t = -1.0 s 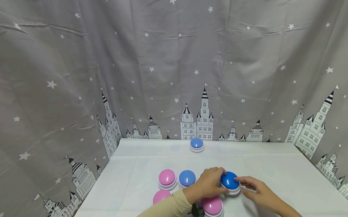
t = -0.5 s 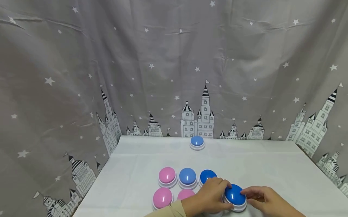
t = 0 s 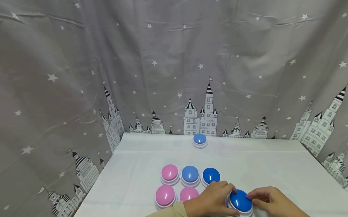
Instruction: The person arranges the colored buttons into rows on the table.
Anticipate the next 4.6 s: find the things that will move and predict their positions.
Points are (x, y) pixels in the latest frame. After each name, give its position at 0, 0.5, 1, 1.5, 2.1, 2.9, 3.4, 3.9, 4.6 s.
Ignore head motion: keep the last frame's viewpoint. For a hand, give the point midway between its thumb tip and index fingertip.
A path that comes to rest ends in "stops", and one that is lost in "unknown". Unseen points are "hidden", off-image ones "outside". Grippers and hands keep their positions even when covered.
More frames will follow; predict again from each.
light blue dome button: (200, 140) (200, 140) (200, 140) (200, 140) (200, 141) (200, 141) (203, 144) (212, 146) (234, 173)
left hand: (232, 203) (232, 204) (230, 204) (208, 168) (191, 143) (192, 142) (196, 143) (203, 146) (224, 171)
right hand: (243, 199) (241, 198) (239, 198) (219, 166) (201, 146) (197, 144) (200, 145) (209, 147) (232, 174)

